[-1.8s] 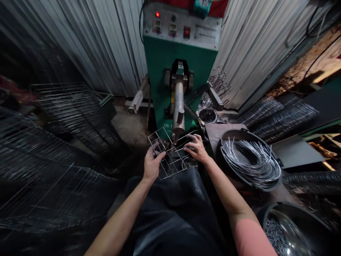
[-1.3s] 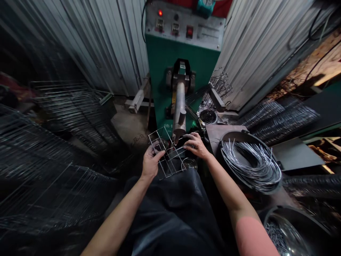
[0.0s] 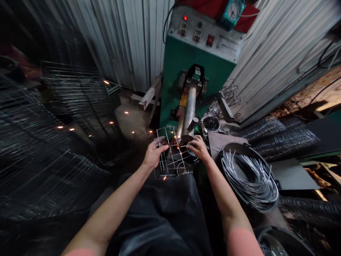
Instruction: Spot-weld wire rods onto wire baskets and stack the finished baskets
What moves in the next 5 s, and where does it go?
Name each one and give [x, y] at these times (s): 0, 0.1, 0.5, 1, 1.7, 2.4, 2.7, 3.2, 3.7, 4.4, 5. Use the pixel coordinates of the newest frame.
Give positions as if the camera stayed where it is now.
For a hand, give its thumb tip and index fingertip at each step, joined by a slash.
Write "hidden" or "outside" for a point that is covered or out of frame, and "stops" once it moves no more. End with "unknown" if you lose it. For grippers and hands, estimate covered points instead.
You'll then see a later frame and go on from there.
wire basket with arched handle: [173, 151] [173, 151] [174, 158] [175, 158] [157, 173] [155, 225] [173, 196] [167, 176] [172, 165] [172, 158] [173, 157]
left hand: [168, 145]/[164, 137] [168, 146]/[164, 137] [170, 154]/[166, 144] [171, 154]/[166, 145] [137, 174]/[135, 158] [135, 198]/[147, 196] [140, 186]/[150, 190] [168, 183]/[152, 162] [167, 166]/[161, 158] [169, 154]/[166, 143] [170, 152]/[167, 143]
right hand: [185, 145]/[186, 146] [185, 145]/[185, 146] [188, 153]/[188, 152] [190, 149]/[189, 144] [214, 172]/[215, 163] [197, 254]/[189, 247] [196, 212]/[191, 215] [184, 184]/[179, 187] [194, 156]/[195, 150] [184, 149]/[181, 149] [184, 147]/[181, 147]

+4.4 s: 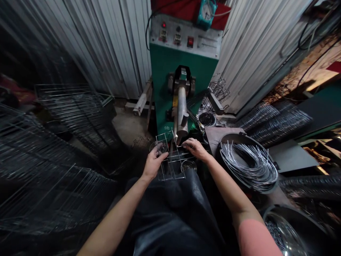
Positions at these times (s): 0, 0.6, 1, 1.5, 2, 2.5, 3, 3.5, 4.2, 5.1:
wire basket with arched handle: [173, 156] [174, 155] [174, 156] [174, 159] [175, 155] [173, 152] [173, 150] [172, 152] [168, 167] [160, 174]
left hand: [169, 153]/[164, 143] [170, 151]/[166, 143] [170, 150]/[166, 143] [170, 151]/[166, 143] [170, 151]/[166, 145] [168, 148]/[163, 143] [168, 145]/[163, 140] [168, 144]/[163, 139] [159, 161]/[157, 153] [142, 169]/[144, 159]
right hand: [183, 146]/[180, 146] [182, 145]/[179, 145] [182, 144]/[180, 145] [184, 146]/[183, 144] [184, 149]/[186, 150] [181, 146]/[185, 148] [182, 141]/[184, 145] [181, 142]/[185, 144] [183, 156]/[184, 156] [191, 157]/[191, 146]

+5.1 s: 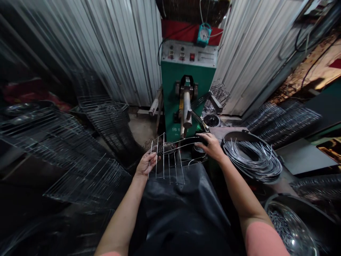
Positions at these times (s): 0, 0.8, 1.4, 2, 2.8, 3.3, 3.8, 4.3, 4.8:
wire basket with arched handle: [170, 157] [171, 170] [177, 182] [176, 195] [183, 199] [184, 199] [183, 198] [182, 192] [183, 192]
left hand: [157, 153]/[158, 147] [155, 161]/[158, 157] [185, 144]/[183, 145] [173, 147]/[172, 148] [177, 144]/[178, 146] [178, 147]/[180, 146] [177, 149]/[182, 147] [175, 141]/[178, 140] [174, 142]/[178, 141]
right hand: [195, 143]/[194, 136] [198, 139]/[200, 143] [192, 143]/[192, 139] [195, 147]/[191, 142] [194, 149]/[190, 144] [194, 149]/[188, 145] [193, 149]/[187, 145] [189, 142]/[187, 141] [189, 142]/[187, 141]

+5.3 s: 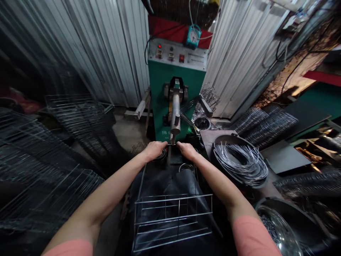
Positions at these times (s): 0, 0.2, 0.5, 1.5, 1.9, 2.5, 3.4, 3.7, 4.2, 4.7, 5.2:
wire basket with arched handle: [172, 204] [172, 204] [172, 204] [170, 204] [170, 201] [170, 200] [169, 201] [170, 201] [171, 200] [156, 213] [148, 198]
left hand: [163, 147]/[166, 147] [164, 147]/[166, 148] [164, 147]/[166, 148] [163, 147]/[166, 148] [164, 146]/[166, 147] [165, 146]/[167, 146] [123, 219]/[130, 223] [134, 229]/[141, 226] [141, 224]/[146, 219] [116, 245]/[119, 242] [143, 221]/[134, 213]
right hand: [179, 147]/[176, 146] [178, 147]/[176, 146] [178, 147]/[176, 146] [177, 147]/[176, 147] [181, 146]/[181, 151] unknown

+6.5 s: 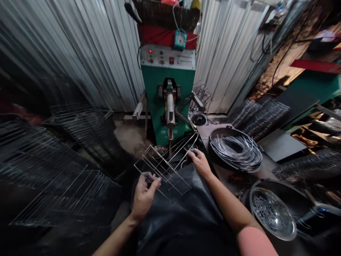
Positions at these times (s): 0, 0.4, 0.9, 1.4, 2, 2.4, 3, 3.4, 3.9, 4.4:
wire basket with arched handle: [164, 169] [162, 164] [158, 169] [156, 171] [157, 170] [155, 167] [158, 162] [157, 159] [153, 157] [154, 157]
small bent wire hook: [184, 161] [181, 156] [175, 153] [173, 154] [175, 154] [174, 152] [176, 149] [177, 151] hidden hidden
left hand: [160, 178]/[153, 178] [157, 172]/[152, 173] [152, 176]/[148, 178] [140, 177]/[133, 174] [172, 156]/[168, 156] [172, 152]/[168, 151] [172, 147]/[169, 146] [171, 143]/[168, 143] [169, 143]/[165, 143] [168, 141]/[164, 141]
right hand: [187, 151]/[187, 157] [181, 147]/[182, 153] [174, 148]/[176, 153] [172, 151]/[175, 157] [173, 148]/[174, 154] [173, 144]/[174, 151] [174, 140]/[175, 146] [173, 137]/[174, 142] [170, 165]/[168, 168] [169, 161]/[169, 165]

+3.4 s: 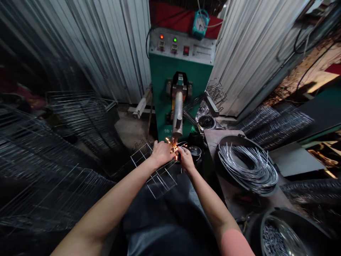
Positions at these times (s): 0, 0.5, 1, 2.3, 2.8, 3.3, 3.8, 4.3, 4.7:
wire basket with arched handle: [156, 168] [152, 167] [153, 167] [159, 225] [153, 189] [159, 177] [156, 181] [150, 195] [156, 192]
left hand: [175, 152]/[171, 151] [172, 151]/[168, 151] [172, 149]/[166, 148] [140, 255]/[152, 254] [143, 199]/[135, 192] [153, 185]/[143, 181] [151, 192]/[144, 190] [146, 215]/[136, 218] [150, 207]/[141, 208]
right hand: [177, 145]/[177, 151] [171, 182]/[168, 184] [169, 176]/[169, 180] [172, 182]/[166, 192] [274, 239]/[276, 245] unknown

